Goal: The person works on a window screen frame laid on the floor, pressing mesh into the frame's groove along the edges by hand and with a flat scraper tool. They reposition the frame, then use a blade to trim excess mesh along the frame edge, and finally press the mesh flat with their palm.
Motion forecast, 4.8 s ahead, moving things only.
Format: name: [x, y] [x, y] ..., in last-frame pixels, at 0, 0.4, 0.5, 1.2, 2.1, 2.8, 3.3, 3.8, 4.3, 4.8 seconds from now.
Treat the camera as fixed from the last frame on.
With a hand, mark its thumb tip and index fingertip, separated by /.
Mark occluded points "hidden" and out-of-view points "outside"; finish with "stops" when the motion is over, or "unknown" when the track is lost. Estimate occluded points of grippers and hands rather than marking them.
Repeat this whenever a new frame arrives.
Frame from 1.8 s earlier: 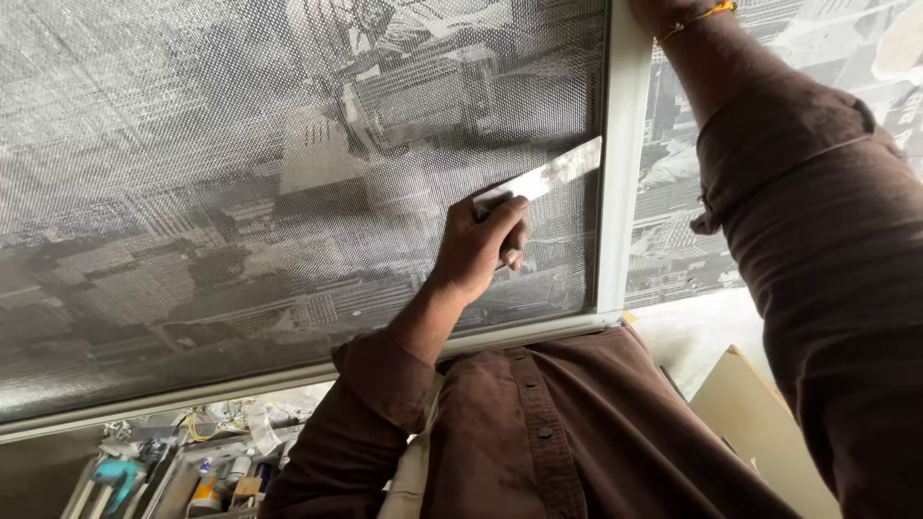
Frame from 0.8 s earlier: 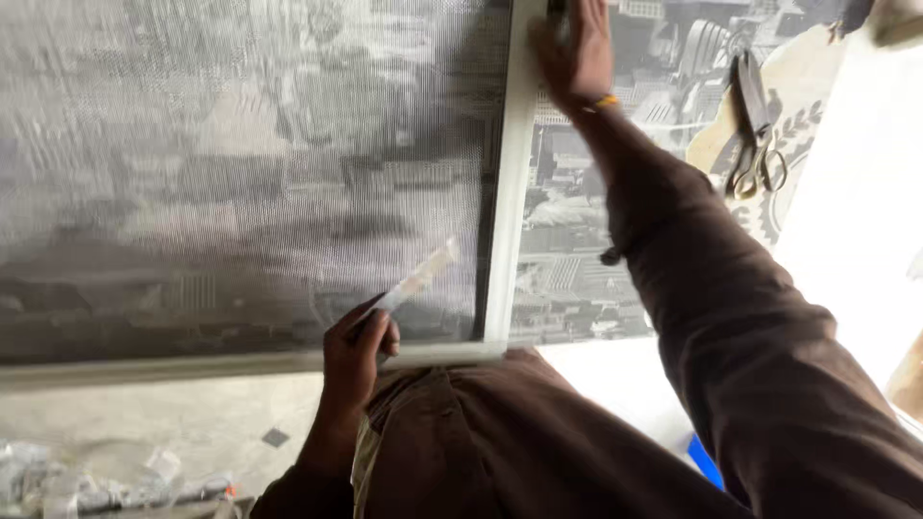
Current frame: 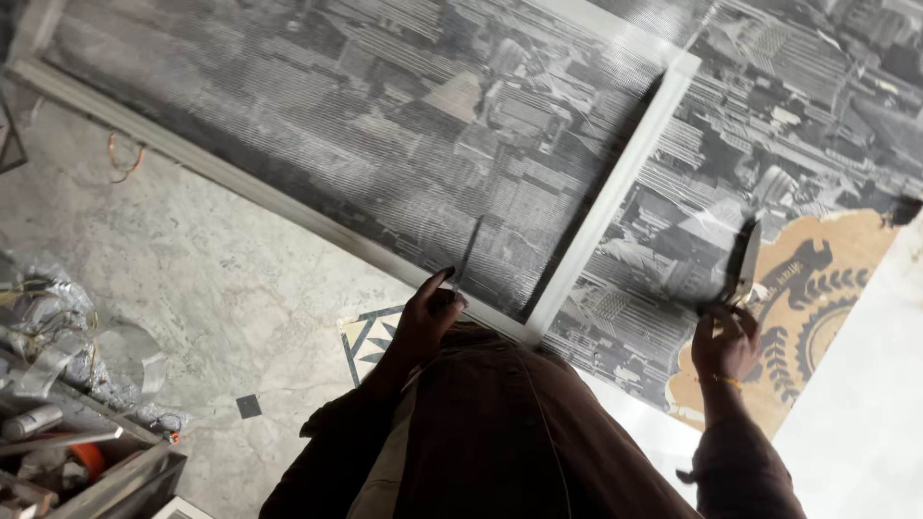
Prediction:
aluminium window screen frame with mesh: [382, 115] [382, 115] [382, 115] [382, 115] [382, 115] [382, 115] [359, 66] [351, 82] [338, 128] [306, 170]
steel try square with black handle: [466, 259] [358, 294] [350, 301] [386, 290] [576, 257] [677, 289] [687, 301] [711, 302] stops
large brass-handled scissors: [744, 274] [719, 286] [717, 284] [674, 319] [604, 324] [731, 328] [728, 318] [644, 258] [665, 153] [587, 214]
left hand: [457, 306]/[451, 272] [382, 319]/[373, 300] [374, 329]/[366, 313] [411, 322]/[406, 303] [564, 303]/[567, 289] [482, 269]/[466, 269] [473, 281]/[459, 306] [448, 289]/[439, 311] [371, 332]/[358, 340] [328, 371]/[318, 370]
right hand: [712, 314]/[712, 311] [691, 309]/[724, 296] [689, 308]/[730, 290] [665, 308]/[660, 304] [607, 319]/[594, 312] [693, 311]/[704, 316] [687, 322]/[708, 327] [621, 274]/[631, 268] [634, 163]/[655, 171] [588, 223]/[607, 223]

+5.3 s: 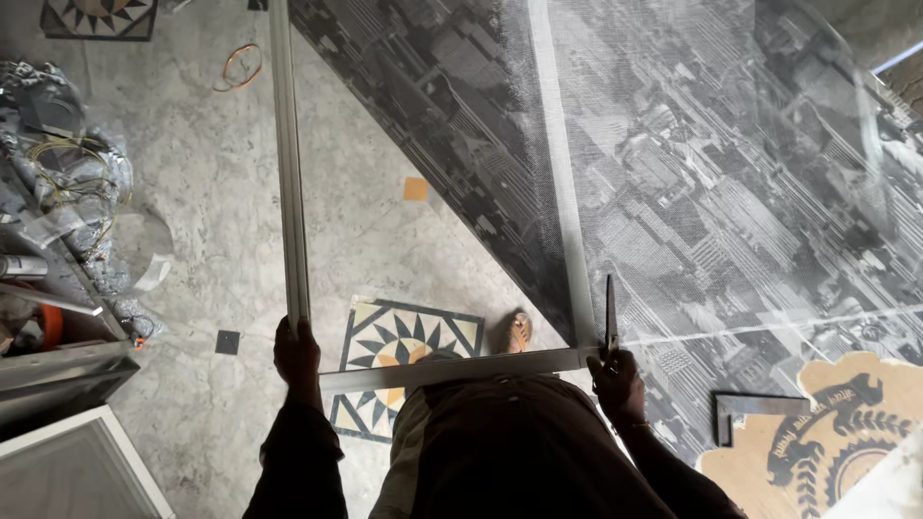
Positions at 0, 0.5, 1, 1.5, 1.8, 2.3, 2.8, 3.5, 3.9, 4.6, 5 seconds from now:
aluminium window screen frame with mesh: [418, 137] [412, 76] [403, 85] [373, 141] [373, 141] [373, 141] [371, 147] [376, 151] [374, 155] stops
large brass-handled scissors: [610, 324] [553, 311] [515, 291] [487, 371] [439, 354] [452, 338] [468, 340] [469, 338] [469, 337] stops
left hand: [304, 318]/[293, 314] [264, 228]/[250, 223] [249, 161]/[220, 143] [381, 327]/[390, 317] [431, 364]/[446, 345] [463, 338]/[459, 328] [466, 286]/[462, 277] [472, 285]/[466, 278] stops
right hand: [590, 361]/[608, 359] [526, 342]/[543, 345] [484, 321]/[494, 320] [445, 395]/[453, 386] [421, 406]/[435, 383] [423, 382]/[423, 383] [443, 373]/[441, 373] [444, 372]/[458, 375] [444, 370]/[442, 371] [443, 356]/[443, 361] [441, 358]/[440, 361]

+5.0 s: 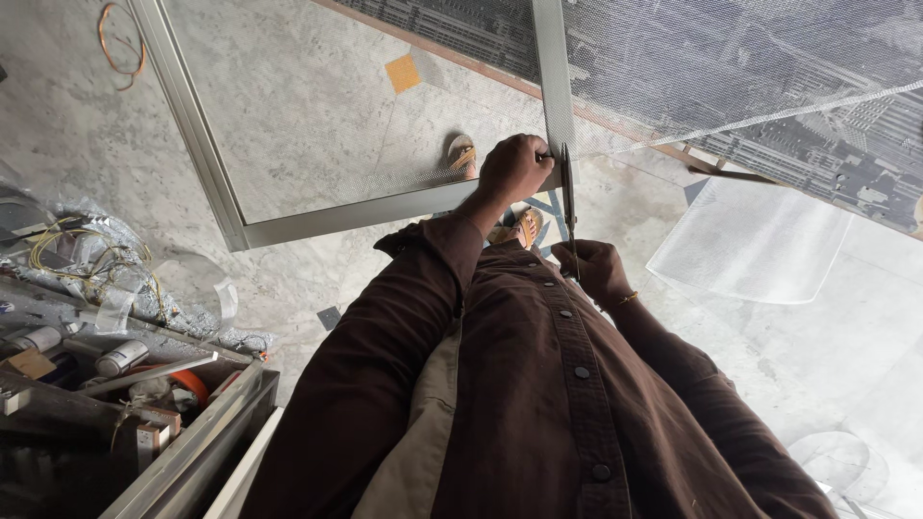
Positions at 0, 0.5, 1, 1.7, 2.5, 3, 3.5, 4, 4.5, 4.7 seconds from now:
aluminium window screen frame with mesh: [363, 69] [362, 71] [361, 67] [362, 68] [359, 68] [355, 67] [354, 66] [347, 64] stops
large brass-handled scissors: [570, 206] [569, 198] [568, 208] [565, 203] [569, 174] [568, 166] [562, 147] [557, 129] [548, 115] [548, 109]
left hand: [552, 161]/[544, 157] [552, 164]/[543, 156] [550, 163]/[543, 159] [551, 164]/[542, 159] [552, 167]/[543, 165] [550, 168]/[542, 165] [543, 165]/[536, 163] [537, 167]/[532, 167] [531, 174]/[526, 171] [530, 175]/[527, 171]
right hand: [558, 250]/[555, 252] [554, 242]/[558, 239] [554, 250]/[564, 246] [548, 241]/[552, 244] [558, 218]/[554, 225] [558, 210]/[553, 217] [568, 193]/[548, 200] [566, 170]/[551, 191] [558, 154]/[545, 177] [553, 149]/[541, 173]

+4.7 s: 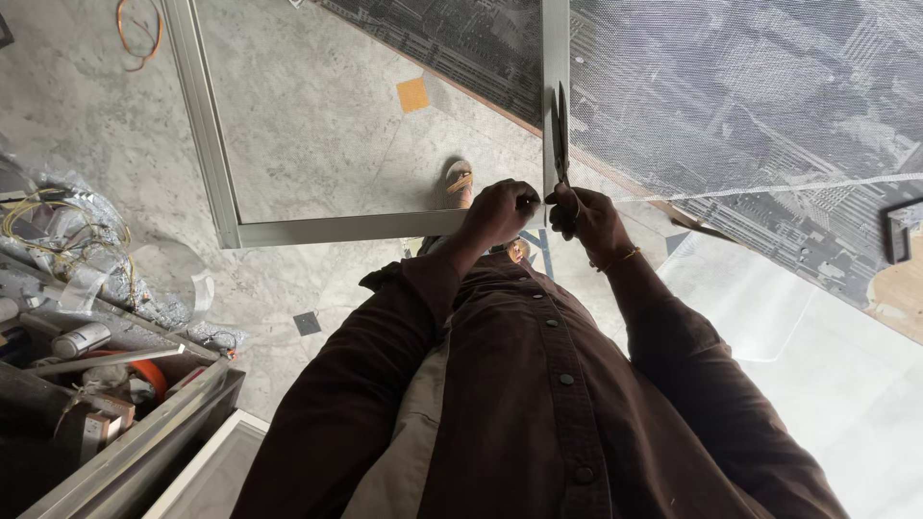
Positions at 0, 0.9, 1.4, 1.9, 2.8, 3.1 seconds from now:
aluminium window screen frame with mesh: [371, 75] [374, 62] [369, 65] [368, 59] stops
large brass-handled scissors: [562, 147] [576, 136] [571, 114] [569, 78] [569, 43] [567, 28]
left hand: [536, 206]/[533, 201] [552, 217]/[549, 217] [546, 228]/[544, 224] [545, 233]/[542, 227] stops
right hand: [563, 185]/[547, 206] [578, 173]/[564, 193] [570, 157]/[560, 180] [568, 120]/[559, 154] [566, 84]/[559, 120] [561, 71]/[557, 107]

